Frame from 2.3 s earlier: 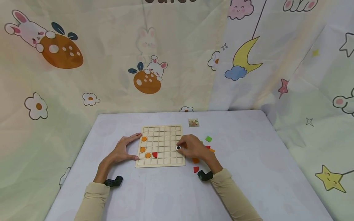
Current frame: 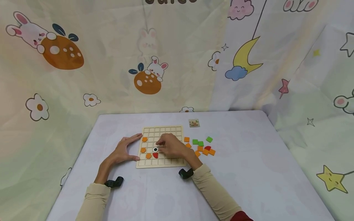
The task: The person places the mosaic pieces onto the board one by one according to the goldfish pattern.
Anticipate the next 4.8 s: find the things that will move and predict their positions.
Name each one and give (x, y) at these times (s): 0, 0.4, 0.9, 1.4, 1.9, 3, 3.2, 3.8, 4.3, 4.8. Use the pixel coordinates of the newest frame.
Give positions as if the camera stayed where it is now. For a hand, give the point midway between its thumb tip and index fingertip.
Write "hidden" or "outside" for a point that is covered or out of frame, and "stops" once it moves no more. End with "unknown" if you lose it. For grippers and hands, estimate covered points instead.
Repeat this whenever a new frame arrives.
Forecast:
orange square tile: (187, 140) (187, 140) (187, 140) (187, 140) (187, 139) (180, 139) (177, 140) (164, 143) (159, 144) (157, 144)
right hand: (158, 148) (169, 143) (180, 141) (184, 140) (188, 139) (181, 140) (178, 140) (164, 144) (159, 144) (157, 144)

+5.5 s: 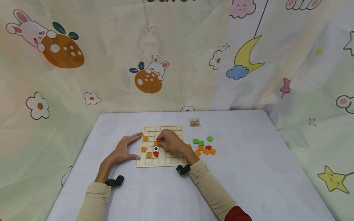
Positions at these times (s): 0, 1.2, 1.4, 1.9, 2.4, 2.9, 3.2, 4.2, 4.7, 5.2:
red quarter-circle tile: (208, 147) hidden hidden hidden hidden (209, 148) (209, 147) (206, 147) (195, 141) (180, 136)
right hand: (157, 143) (187, 142) (191, 143) (200, 145) (207, 146) (209, 149) (209, 149) (207, 146) (198, 140) (182, 134)

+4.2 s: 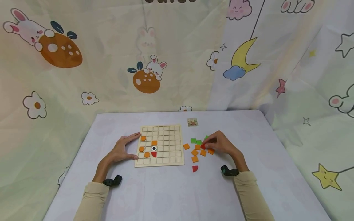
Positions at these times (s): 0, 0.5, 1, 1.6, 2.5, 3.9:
red quarter-circle tile: (204, 146) (193, 141) (177, 136) (161, 135) (155, 138) (154, 138)
right hand: (205, 146) (196, 139) (180, 134) (163, 132) (156, 136) (156, 138)

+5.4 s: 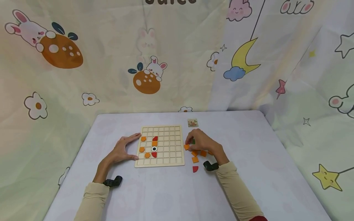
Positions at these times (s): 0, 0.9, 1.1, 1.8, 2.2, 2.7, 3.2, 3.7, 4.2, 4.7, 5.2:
orange square tile: (187, 147) (170, 150) (165, 152) (162, 154) stops
orange square tile: (195, 153) (195, 153) (195, 153) (195, 153) (195, 153) (195, 153) (195, 153) (195, 153) (195, 153) (193, 149) (181, 148)
right hand: (188, 148) (171, 152) (167, 154) (162, 156) (162, 155) (160, 156) (174, 152) (193, 153) (196, 154) (194, 151) (182, 149)

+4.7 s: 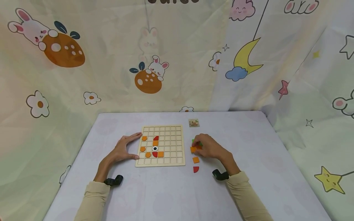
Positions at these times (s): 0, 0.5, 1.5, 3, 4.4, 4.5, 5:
orange square tile: (194, 149) (182, 148) (163, 148) stops
orange square tile: (196, 160) (196, 160) (196, 160) (196, 160) (192, 154) (191, 154) (186, 150)
right hand: (195, 151) (183, 149) (163, 149) (181, 148) (194, 156) (193, 155) (187, 152)

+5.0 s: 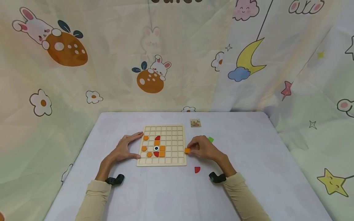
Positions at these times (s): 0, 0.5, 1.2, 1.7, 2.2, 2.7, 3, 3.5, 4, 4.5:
orange square tile: (188, 150) (177, 144) (166, 143) (165, 142) stops
right hand: (189, 152) (178, 145) (168, 143) (166, 143) (165, 143) (164, 142) (170, 141) (190, 145) (203, 152) (208, 155)

